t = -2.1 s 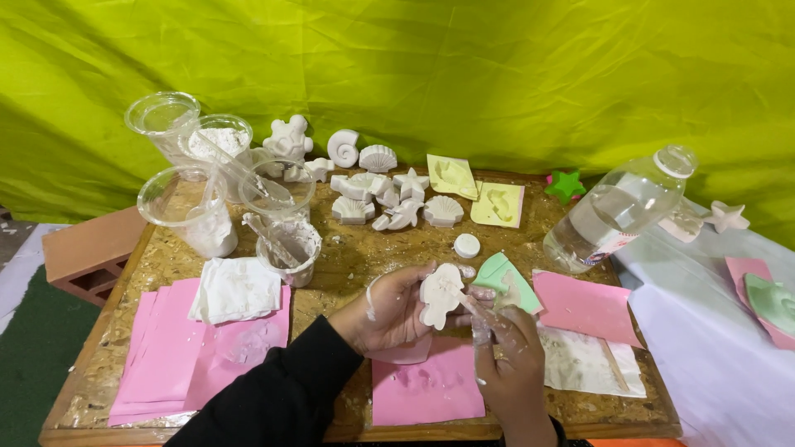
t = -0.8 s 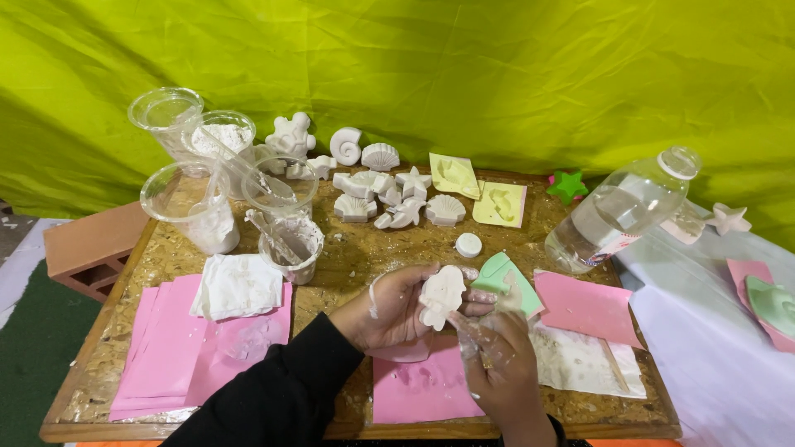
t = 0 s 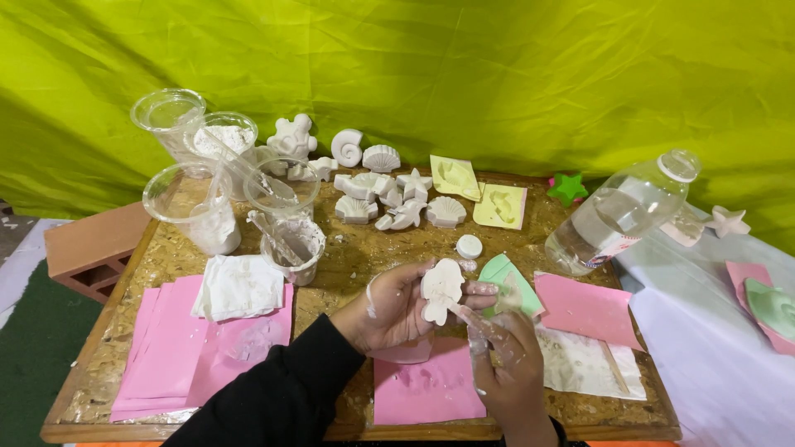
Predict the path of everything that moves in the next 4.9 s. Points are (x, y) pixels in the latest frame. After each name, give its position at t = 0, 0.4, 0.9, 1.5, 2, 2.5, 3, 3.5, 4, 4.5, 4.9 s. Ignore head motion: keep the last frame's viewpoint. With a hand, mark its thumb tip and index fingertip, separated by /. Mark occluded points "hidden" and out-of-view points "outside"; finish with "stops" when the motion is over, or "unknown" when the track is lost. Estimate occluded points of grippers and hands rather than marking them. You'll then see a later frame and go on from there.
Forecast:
white plaster turtle figure: (442, 289) (442, 293) (442, 300) (445, 308) (446, 312) (444, 310) (445, 309) (442, 298) (437, 293) (464, 321) (482, 323)
wooden craft stick: (470, 318) (465, 323) (478, 322) (467, 326) (456, 323) (478, 312) (480, 311) (442, 336) (505, 309) (560, 309) (541, 309)
left hand: (436, 262)/(471, 282) (439, 262)/(486, 274) (441, 271)/(480, 289) (447, 280)/(464, 298) (452, 284)/(477, 298) (448, 279)/(481, 296) (445, 279)/(475, 297) (443, 272)/(477, 290) (443, 273)/(455, 272) (426, 331)/(486, 294) (446, 322)/(493, 296)
right hand: (477, 335)/(468, 313) (476, 337)/(463, 318) (488, 333)/(484, 332) (473, 337)/(463, 321) (475, 342)/(460, 321) (487, 332)/(489, 324) (487, 331)/(485, 314) (461, 353)/(443, 333) (514, 336)/(511, 314) (539, 321)/(520, 328) (482, 328)/(507, 323)

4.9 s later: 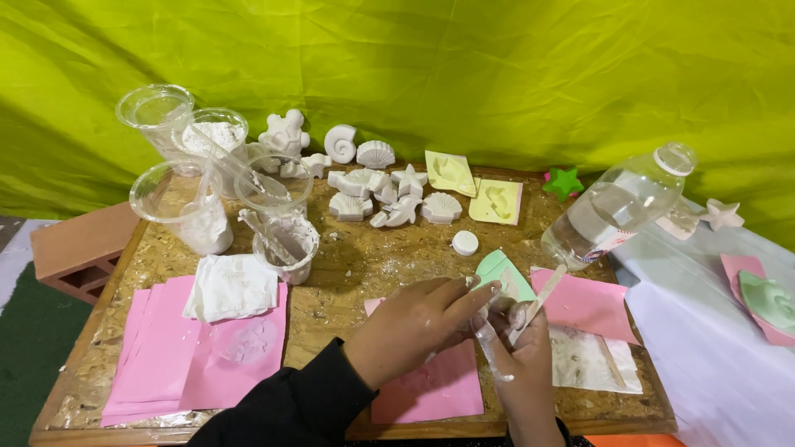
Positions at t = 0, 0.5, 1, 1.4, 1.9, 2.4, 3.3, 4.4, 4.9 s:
white plaster turtle figure: (479, 317) (474, 301) (473, 209) (446, 190) (443, 194) (445, 200) stops
wooden craft stick: (538, 302) (557, 302) (540, 187) (502, 172) (496, 176) (486, 154) (488, 240) (540, 183) (567, 150)
pink silicone mold: (400, 348) (400, 348) (400, 348) (396, 342) (396, 340) (400, 343) (427, 294) (491, 226) (532, 160)
left hand: (443, 316)/(490, 290) (460, 311)/(458, 284) (431, 259)/(431, 249) (439, 317)/(449, 289) (434, 331)/(429, 311) (429, 328)/(424, 317) (432, 278)/(437, 261) (424, 268)/(416, 255) (426, 267)/(426, 262)
right hand: (479, 322)/(504, 316) (497, 311)/(520, 308) (494, 203)/(510, 205) (474, 190)/(509, 183) (461, 186)/(473, 190) (468, 186)/(483, 188) (438, 287)/(461, 260) (503, 220)/(521, 215) (538, 175)/(539, 182)

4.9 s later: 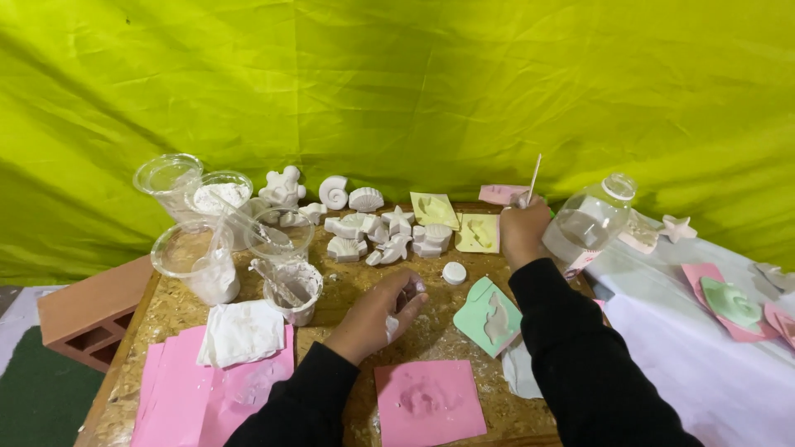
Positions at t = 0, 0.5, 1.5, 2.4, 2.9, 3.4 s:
wooden craft stick: (533, 184) (507, 196) (518, 385) outside outside (439, 371)
pink silicone mold: (504, 195) (491, 213) stops
pink paper with faint stain: (429, 402) (429, 402) (429, 402) (430, 417) (436, 386) (253, 363)
left hand: (421, 296)/(420, 292) (422, 305)/(421, 300) (443, 391)/(429, 359) (412, 377)/(409, 361) (392, 403)/(404, 399) (194, 400)/(207, 379)
right hand: (511, 207)/(513, 213) (505, 222)/(509, 222) (499, 385)/(505, 387) outside/(428, 442) (447, 416)/(453, 411) (441, 384)/(458, 387)

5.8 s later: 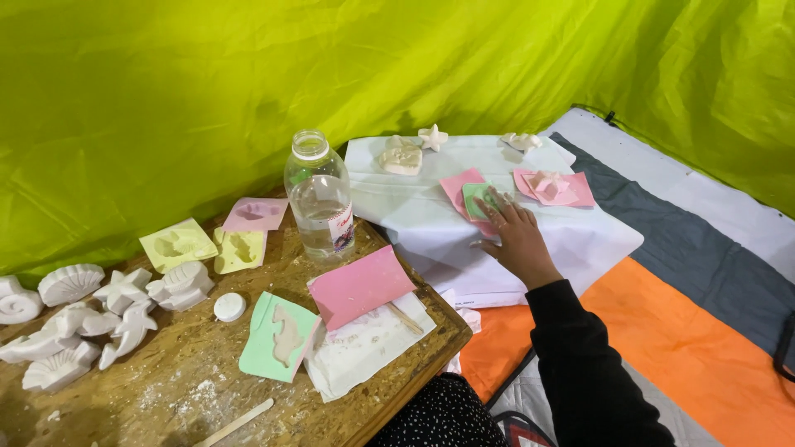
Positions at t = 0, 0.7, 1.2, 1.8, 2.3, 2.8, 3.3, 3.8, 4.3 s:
pink paper with dark stain: (467, 199) (468, 197) (500, 166) (373, 279) outside outside outside outside outside
green spiral shell mold with pink edge: (482, 201) (482, 197) hidden hidden hidden hidden hidden outside outside
right hand: (480, 245)/(475, 200) (491, 221)/(478, 211) (530, 164)/(538, 163) (413, 268)/(383, 265) (208, 434)/(208, 428) (218, 430)/(215, 427) (233, 427)/(225, 424) (239, 415)/(234, 393) (218, 445)/(230, 434)

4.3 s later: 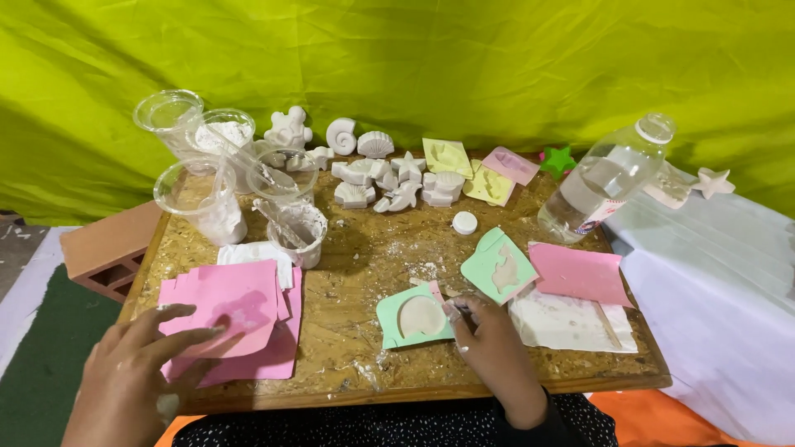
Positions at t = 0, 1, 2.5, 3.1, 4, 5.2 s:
green spiral shell mold with pink edge: (416, 315) (426, 303) (435, 182) (432, 184) (428, 183) (426, 189)
left hand: (206, 367)/(219, 331) (394, 290)/(387, 303) (388, 166)/(397, 174) (387, 164)/(393, 172) (420, 180)/(402, 165) (438, 202)/(405, 166)
right hand: (447, 311)/(445, 311) (457, 294)/(450, 294) (477, 173)/(473, 180) (473, 176)/(467, 182) (473, 176)/(469, 184) (464, 175)/(463, 186)

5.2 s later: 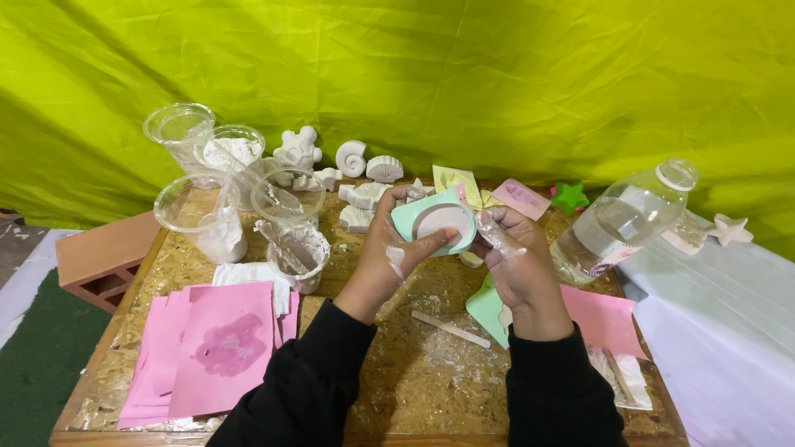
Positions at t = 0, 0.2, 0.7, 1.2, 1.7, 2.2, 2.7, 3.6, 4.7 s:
green spiral shell mold with pink edge: (437, 223) (438, 224) (439, 226) (438, 226) (434, 227) (449, 236) (449, 236) (452, 231) (445, 233)
left hand: (450, 239)/(417, 198) (449, 237)/(416, 196) (450, 238)/(418, 197) (454, 240)/(421, 200) (450, 243)/(418, 198) (439, 229)/(429, 210) (417, 205)/(418, 220) (415, 206)/(416, 216) (409, 203)/(411, 210)
right hand: (478, 211)/(476, 222) (479, 209)/(476, 220) (482, 210)/(478, 220) (481, 211)/(474, 220) (481, 208)/(471, 203) (478, 216)/(480, 218) (487, 212)/(481, 215) (486, 208)/(468, 202) (443, 228)/(446, 217)

